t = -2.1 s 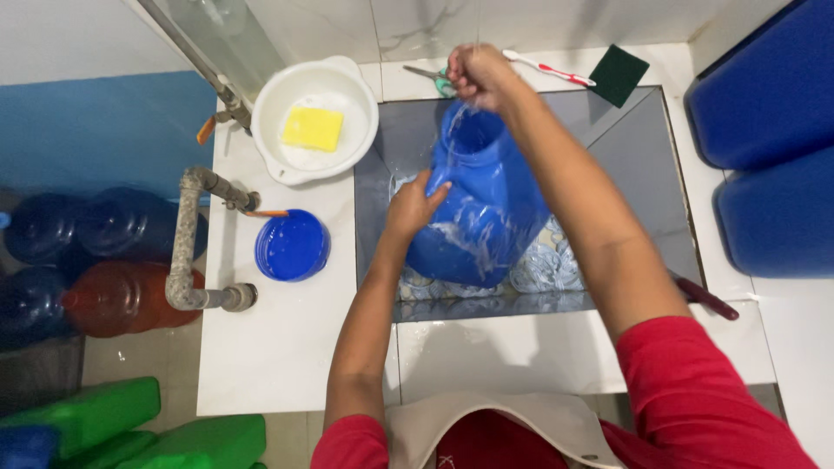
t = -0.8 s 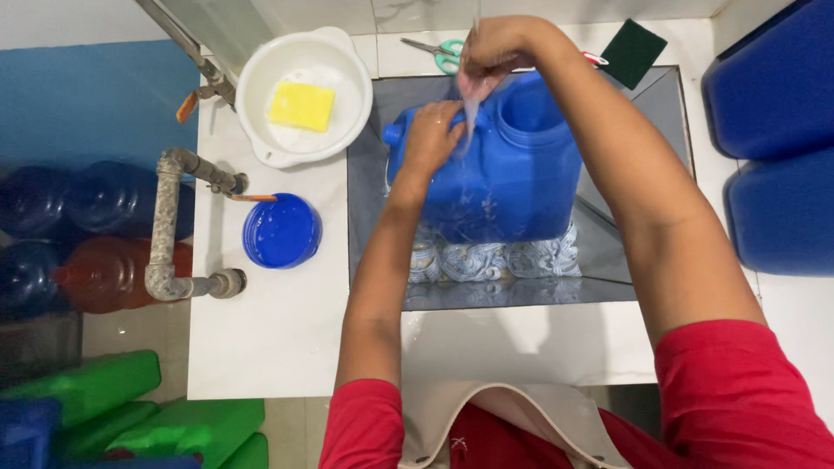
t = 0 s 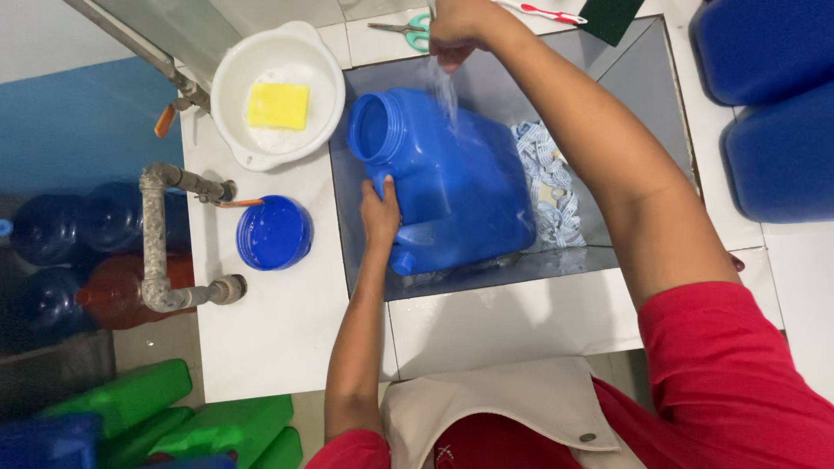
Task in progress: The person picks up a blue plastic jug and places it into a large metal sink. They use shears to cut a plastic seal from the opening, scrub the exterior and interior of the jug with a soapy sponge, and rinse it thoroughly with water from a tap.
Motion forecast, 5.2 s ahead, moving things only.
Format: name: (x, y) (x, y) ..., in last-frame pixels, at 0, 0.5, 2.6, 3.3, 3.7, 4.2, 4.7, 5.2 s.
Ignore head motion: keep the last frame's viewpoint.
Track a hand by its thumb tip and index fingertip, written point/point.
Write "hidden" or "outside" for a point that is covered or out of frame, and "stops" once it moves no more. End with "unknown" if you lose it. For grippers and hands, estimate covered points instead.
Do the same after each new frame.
blue plastic jug: (443, 182) (472, 158) (357, 172) (350, 129) (319, 130) (338, 134) (362, 148) (512, 111)
left hand: (390, 177)/(379, 183) (455, 130)/(437, 98) (256, 320)/(292, 297) (288, 279)/(312, 273) (254, 295)/(273, 278) (274, 297)/(293, 284) (285, 293)/(303, 285) (364, 194)/(310, 83)
right hand: (436, 49)/(440, 54) (419, 47)/(412, 55) outside outside outside outside outside (616, 24)/outside

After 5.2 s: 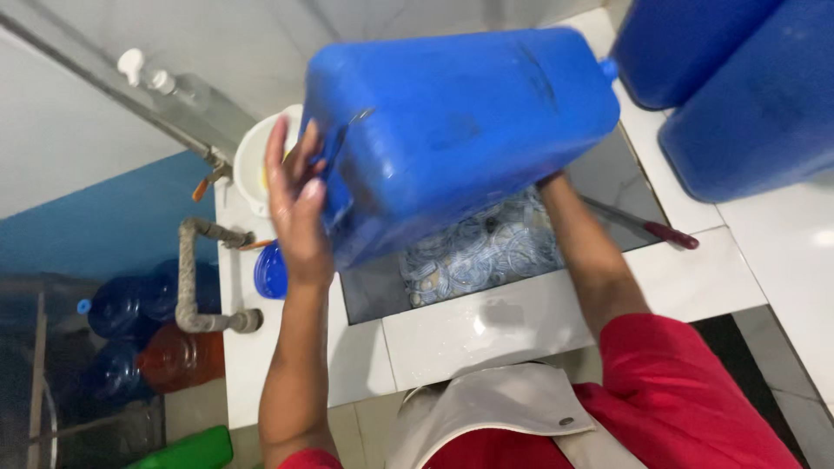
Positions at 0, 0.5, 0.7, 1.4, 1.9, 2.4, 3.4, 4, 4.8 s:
blue plastic jug: (456, 130) (503, 93) (477, 134) (430, 190) (428, 176) (444, 180) (369, 134) (364, 174) (318, 173)
left hand: (319, 183)/(278, 118) (368, 46)/outside (341, 135)/(317, 114) (407, 194)/(390, 190) (405, 175)/(389, 168) (427, 149)/(414, 145) (366, 255)/(386, 242) (305, 324)/(328, 306) (274, 325)/(295, 306)
right hand: (541, 57)/(550, 23) (595, 72)/(604, 43) (578, 75)/(587, 43) (396, 96)/(394, 105) (392, 94)/(386, 99) (393, 89)/(394, 99) (289, 16)/outside (313, 28)/(336, 3) (307, 11)/outside

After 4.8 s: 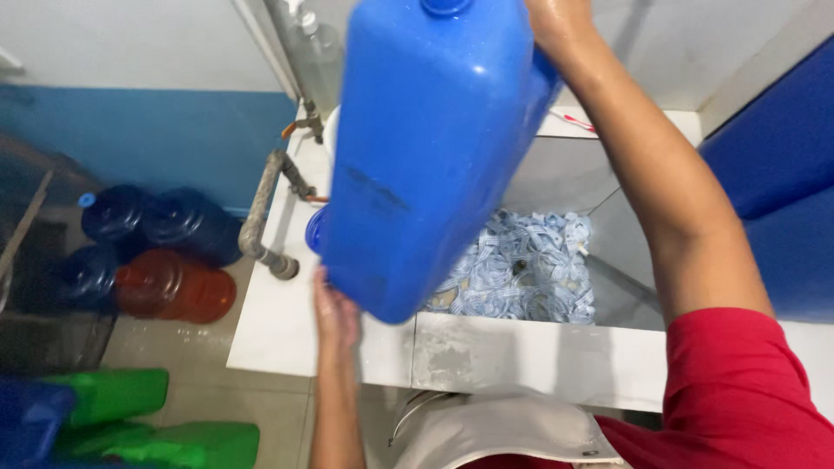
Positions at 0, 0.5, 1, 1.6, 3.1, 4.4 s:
blue plastic jug: (430, 150) (450, 150) (456, 165) (593, 172) (628, 165) (600, 192)
left hand: (316, 272)/(337, 263) (335, 270)/(357, 258) (335, 271)/(358, 260) (415, 139)/(409, 114) (280, 178)/(289, 184) (275, 176)/(250, 161)

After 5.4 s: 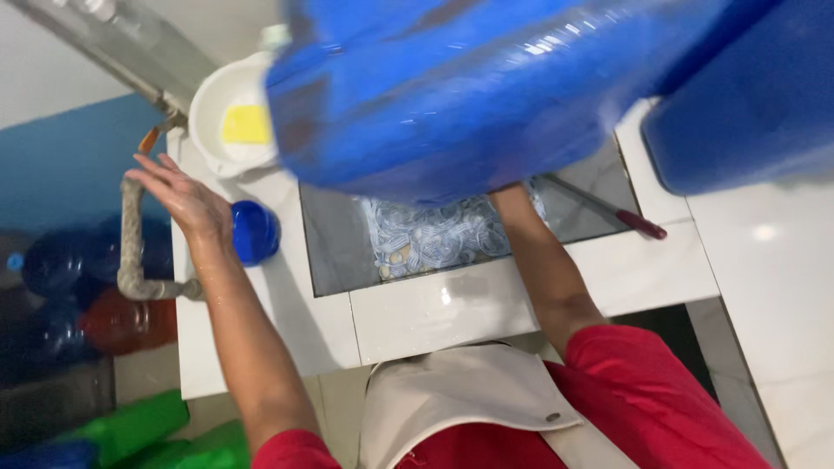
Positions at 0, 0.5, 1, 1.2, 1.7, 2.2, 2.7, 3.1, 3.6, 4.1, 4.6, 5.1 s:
blue plastic jug: (482, 91) (443, 114) (467, 159) (463, 155) (427, 115) (412, 153) (411, 197) (384, 199) (252, 221) (265, 220) (287, 209) (260, 217)
scissors with mint-green handles: (360, 37) (360, 37) (360, 37) (360, 37) (360, 37) (352, 34) (377, 114) (517, 100) (535, 122) (498, 123) (514, 144) (525, 130)
white plastic seal: hidden hidden hidden hidden hidden hidden hidden (502, 145) (424, 145) (440, 152) (457, 176) (446, 167)
left hand: (201, 166)/(193, 161) (293, 176)/(292, 169) (281, 146)/(276, 125) (423, 148)/(418, 122) (412, 78)/(397, 50) (397, 163)/(386, 152) (392, 216)/(384, 206) (285, 220)/(274, 205) (136, 237)/(138, 245) (137, 227)/(140, 236) (124, 196)/(127, 207) (127, 200)/(129, 212)
right hand: (449, 134)/(450, 127) (479, 142)/(480, 133) (541, 99)/(545, 87) (470, 133)/(468, 114) (378, 19)/(375, 33) (370, 40)/(372, 37) (395, 110)/(396, 105) (530, 113)/(537, 98) (554, 139)/(548, 105) (519, 110)/(514, 107) (535, 131)/(529, 128) (547, 124)/(544, 122)

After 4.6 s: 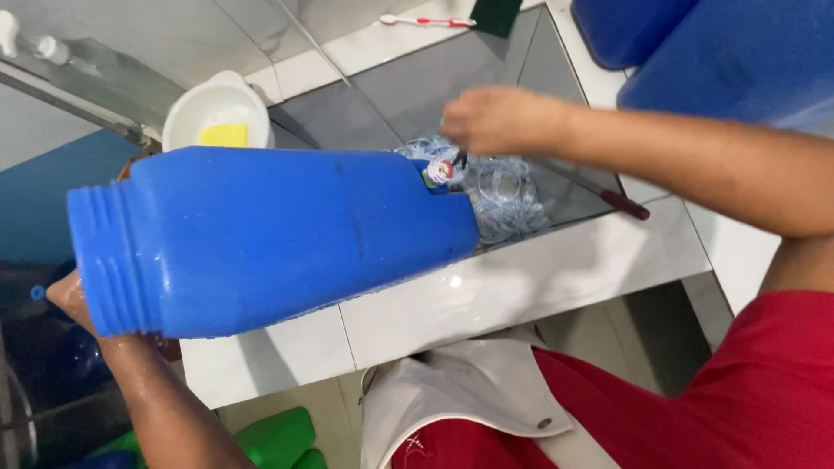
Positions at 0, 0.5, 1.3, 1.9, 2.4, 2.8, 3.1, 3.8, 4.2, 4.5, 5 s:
blue plastic jug: (276, 237) (253, 248) (260, 252) (249, 256) (291, 239) (309, 250) (267, 272) (332, 198) (385, 172) (381, 154) (419, 158)
scissors with mint-green handles: (461, 152) (462, 141) (488, 155) (476, 145) (465, 116) (439, 75) (450, 102) (378, 47) stops
white plastic seal: (439, 172) (429, 164) (442, 174) (419, 152) (425, 134) (452, 114) hidden hidden hidden hidden hidden
left hand: (121, 257)/(127, 265) (125, 260)/(131, 269) (127, 259)/(133, 269) (137, 288)/(144, 298) (159, 288)/(155, 299) (172, 301)/(171, 312) (149, 337)/(152, 338) (272, 256)/(260, 257) (353, 192)/(336, 189) (366, 129)/(337, 118) (306, 220)/(306, 204)
right hand: (484, 132)/(478, 130) (491, 126)/(489, 124) (507, 161)/(501, 142) (496, 162)/(504, 136) (466, 146)/(472, 128) (445, 101)/(450, 93) (455, 106)/(473, 95) (338, 81)/(342, 88) (302, 61)/(307, 73) (304, 66)/(308, 79) (372, 148)/(395, 143)

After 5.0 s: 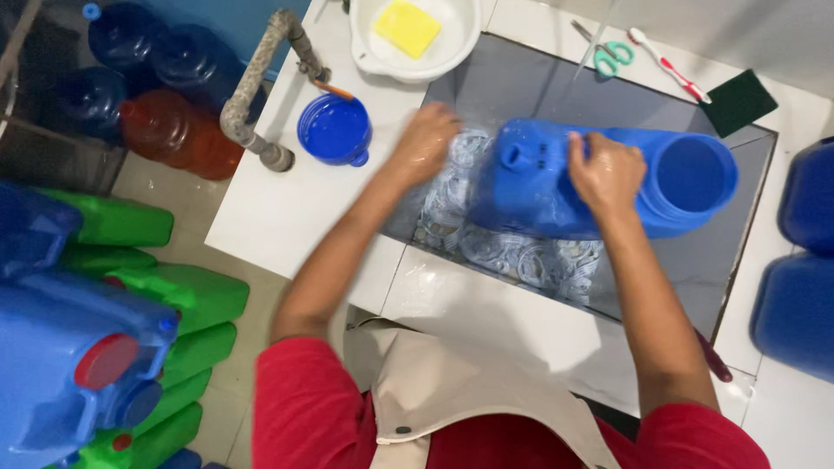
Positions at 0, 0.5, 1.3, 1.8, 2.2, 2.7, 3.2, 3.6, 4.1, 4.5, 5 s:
blue plastic jug: (599, 182) (608, 200) (639, 201) (638, 218) (630, 219) (624, 223) (633, 226) (638, 227) (638, 227) (639, 228) (614, 237)
small blue screw cap: (358, 158) (438, 127) (567, 90) (550, 117) (535, 139) (517, 167) (536, 176) (549, 183) (539, 184) (553, 189) (572, 240)
left hand: (445, 146)/(460, 133) (439, 132)/(449, 111) (570, 91)/(568, 89) (558, 152)/(527, 152) (538, 147)/(513, 167) (524, 145)/(504, 168) (542, 187)/(538, 152) (557, 201)/(553, 172) (552, 192)/(531, 174) (554, 204)/(556, 181) (472, 177)/(472, 154)
right hand: (571, 138)/(587, 150) (616, 192)/(618, 198) (637, 177)/(636, 196) (613, 174)/(613, 195) (600, 180)/(602, 198) (587, 180)/(590, 199) (599, 182)/(600, 200) (604, 187)/(605, 207) (607, 193)/(609, 210) (614, 193)/(614, 211) (637, 247)/(630, 241)

